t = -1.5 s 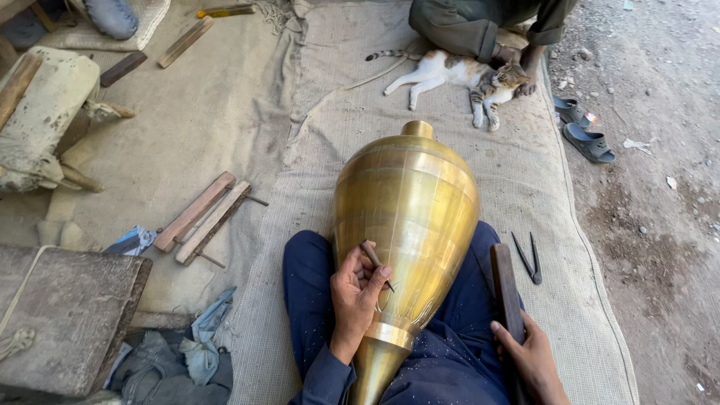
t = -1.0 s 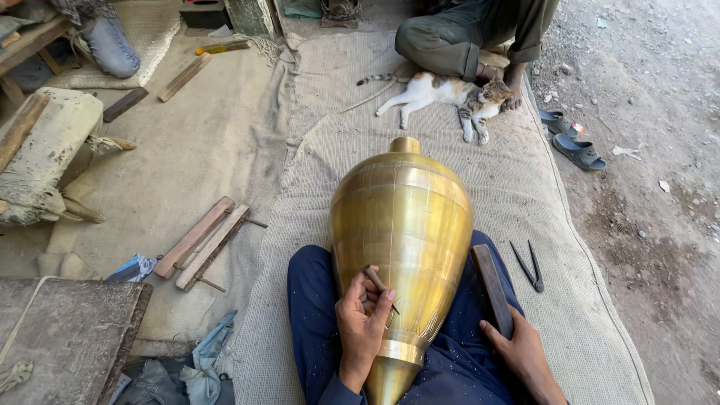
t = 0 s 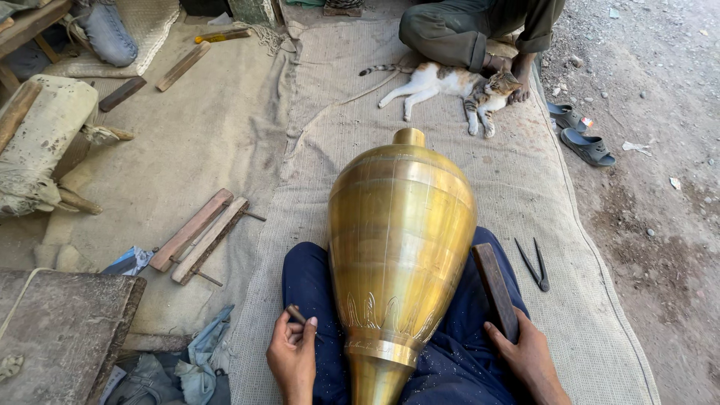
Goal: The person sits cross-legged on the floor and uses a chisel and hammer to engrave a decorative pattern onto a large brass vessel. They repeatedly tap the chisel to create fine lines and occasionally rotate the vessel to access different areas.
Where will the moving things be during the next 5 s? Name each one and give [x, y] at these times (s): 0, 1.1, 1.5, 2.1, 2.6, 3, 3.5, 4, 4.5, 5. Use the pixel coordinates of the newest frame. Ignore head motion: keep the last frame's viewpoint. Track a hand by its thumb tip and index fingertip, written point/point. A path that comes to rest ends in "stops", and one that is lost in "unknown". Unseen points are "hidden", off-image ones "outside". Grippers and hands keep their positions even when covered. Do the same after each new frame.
small metal chisel: [304, 322] [375, 292] [395, 287] [400, 287] [402, 287] [402, 290] [395, 294] [401, 289] [402, 294] [405, 304]
dark wooden hammering stick: [499, 304] [484, 320] [492, 325] [510, 313] [504, 306] [513, 316] [506, 304] [504, 300] [517, 299] [513, 335]
left hand: [312, 322]/[295, 310] [386, 299]/[376, 270] [405, 301]/[405, 268] [407, 303]/[407, 264] [408, 305]/[407, 273] [408, 307]/[406, 272] [404, 310]/[402, 276] [407, 307]/[404, 272] [407, 310]/[408, 279] [409, 316]/[412, 287]
right hand: [487, 325]/[506, 311] [481, 358]/[499, 302] [478, 358]/[500, 304] [509, 342]/[495, 286] [499, 340]/[507, 274] [518, 360]/[512, 299] [504, 344]/[523, 274] [503, 339]/[509, 273] [513, 346]/[527, 282] [516, 375]/[509, 308]

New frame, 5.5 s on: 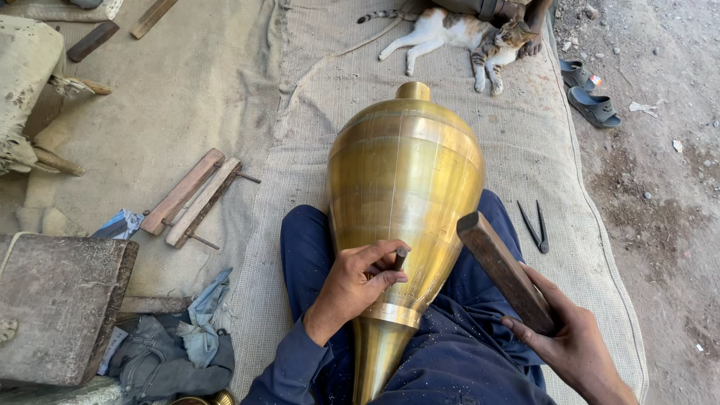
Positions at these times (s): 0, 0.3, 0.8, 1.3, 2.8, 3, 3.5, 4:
small metal chisel: [398, 261] [404, 265] [385, 254] [403, 267] [400, 262] [365, 253] [364, 275] hidden
dark wooden hammering stick: [518, 283] [519, 279] [491, 283] [496, 282] [505, 294] [505, 287] [496, 264] [494, 275]
left hand: [404, 279]/[408, 249] [408, 282]/[412, 249] [395, 267]/[391, 237] [407, 285]/[412, 253] [403, 278]/[409, 248] [379, 256]/[364, 231] [380, 274]/[362, 262] [378, 282]/[362, 271]
right hand: [506, 326]/[522, 269] [506, 323]/[522, 263] [481, 311]/[500, 252] [487, 325]/[505, 256] [498, 332]/[518, 282] [496, 325]/[515, 279] [486, 293]/[488, 231] [475, 288]/[409, 260]

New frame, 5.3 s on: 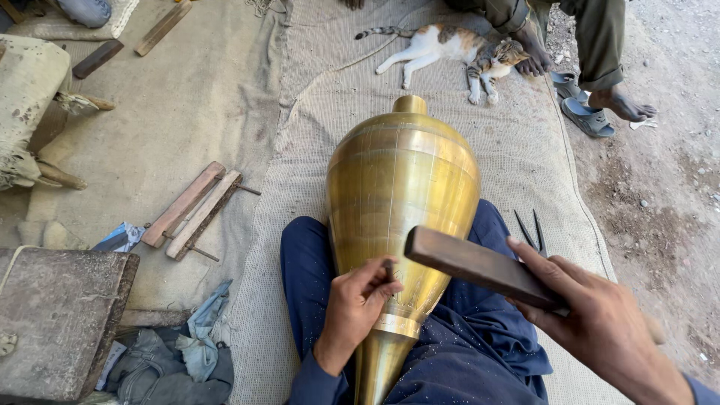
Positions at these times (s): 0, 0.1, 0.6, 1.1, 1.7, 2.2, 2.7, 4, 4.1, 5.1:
small metal chisel: [390, 276] [402, 279] [422, 284] [410, 278] [374, 282] [383, 286] [415, 285] [375, 292] [372, 292] [399, 262]
dark wooden hammering stick: [518, 281] [519, 279] [514, 312] [515, 286] [530, 289] [535, 290] [520, 303] [478, 276] [527, 287] [506, 264]
left hand: [401, 284]/[399, 258] [407, 291]/[412, 267] [418, 298]/[431, 272] [414, 290]/[418, 265] [390, 289]/[378, 271] [400, 292]/[391, 270] [415, 302]/[427, 274] [388, 291]/[379, 278] [392, 291]/[386, 283] [408, 279]/[408, 243]
right hand: [518, 314]/[514, 239] [517, 312]/[524, 240] [505, 337]/[508, 280] [512, 322]/[518, 267] [530, 294]/[461, 253] [522, 308]/[475, 260] [523, 339]/[528, 279] [505, 299]/[444, 253] [518, 295]/[444, 266] [502, 290]/[506, 221]

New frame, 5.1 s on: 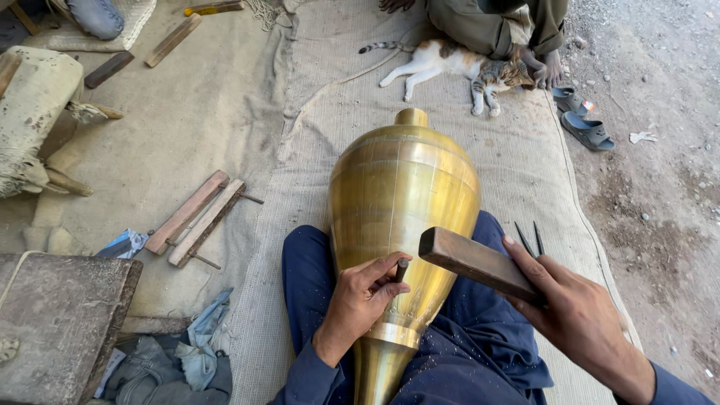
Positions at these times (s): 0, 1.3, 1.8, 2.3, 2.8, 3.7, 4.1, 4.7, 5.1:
small metal chisel: [399, 272] [409, 275] [408, 279] [390, 286] [366, 290] [395, 281] [374, 276] [373, 285] [390, 273]
dark wooden hammering stick: [506, 276] [511, 269] [520, 290] [508, 282] [502, 273] [540, 278] [539, 275] [524, 279] [534, 280]
left hand: [409, 289]/[409, 253] [414, 294]/[415, 260] [413, 294]/[417, 260] [405, 292]/[396, 274] [385, 290]/[365, 275] [407, 288]/[397, 256] [390, 277]/[371, 259] [388, 280]/[371, 260] [403, 281]/[392, 261]
right hand: [503, 301]/[506, 233] [510, 307]/[514, 245] [516, 319]/[500, 270] [499, 312]/[478, 251] [488, 292]/[437, 244] [512, 302]/[476, 244] [512, 296]/[486, 233] [506, 293]/[436, 251] [504, 297]/[468, 245]

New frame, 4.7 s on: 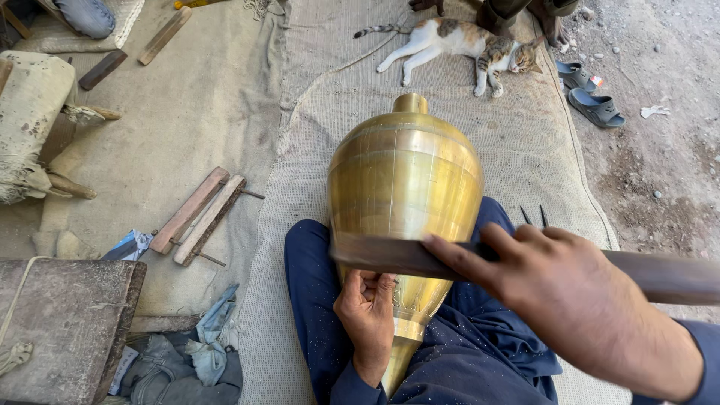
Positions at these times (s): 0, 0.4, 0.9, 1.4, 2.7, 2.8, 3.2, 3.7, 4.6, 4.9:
small metal chisel: [377, 277] [393, 265] [403, 259] [427, 268] [368, 271] [355, 272] [386, 269] [392, 270] [396, 269] [398, 272]
dark wooden hammering stick: [529, 267] [540, 267] [528, 263] [522, 301] [543, 287] [539, 276] [522, 263] [547, 276] [521, 277] [545, 298]
left hand: [392, 272]/[374, 252] [407, 272]/[395, 252] [414, 272]/[413, 240] [425, 284]/[439, 251] [389, 275]/[370, 262] [374, 275]/[351, 258] [399, 278]/[384, 244] [404, 278]/[393, 241] [407, 281]/[396, 242] [406, 281]/[400, 248]
right hand: [511, 281]/[438, 241] [510, 285]/[472, 234] [524, 304]/[538, 240] [510, 325]/[520, 273] [508, 292]/[442, 245] [518, 294]/[452, 249] [512, 290]/[488, 217] [507, 294]/[471, 232] [498, 305]/[484, 238] [504, 324]/[486, 256]

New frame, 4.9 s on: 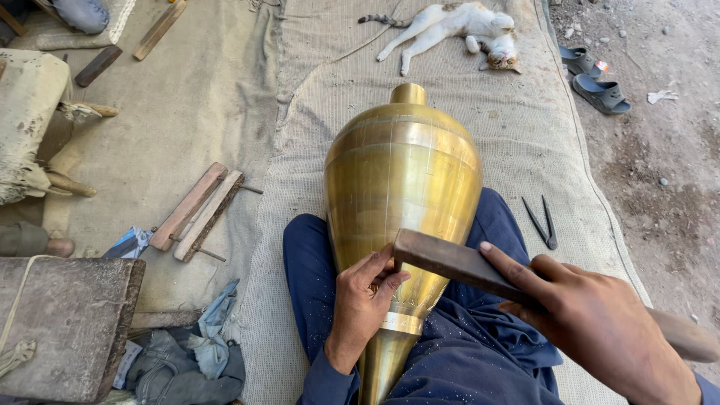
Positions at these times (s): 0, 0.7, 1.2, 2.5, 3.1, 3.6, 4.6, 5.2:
small metal chisel: [397, 266] [349, 264] [359, 264] [399, 283] stops
dark wooden hammering stick: [546, 290] [483, 293] [505, 288] [529, 293] [530, 291] [504, 280] [533, 286] [517, 276]
left hand: [406, 274]/[399, 241] [362, 266]/[344, 243] [374, 266]/[357, 248] [410, 295]/[405, 258] [410, 294]/[406, 256] [410, 294]/[406, 254] [410, 293]/[408, 254] [410, 294]/[410, 261]
right hand: [504, 316]/[487, 248] [475, 337]/[496, 278] [472, 321]/[484, 277] [512, 318]/[491, 258] [517, 318]/[493, 261] [503, 315]/[495, 244] [528, 313]/[508, 258] [519, 317]/[506, 248]

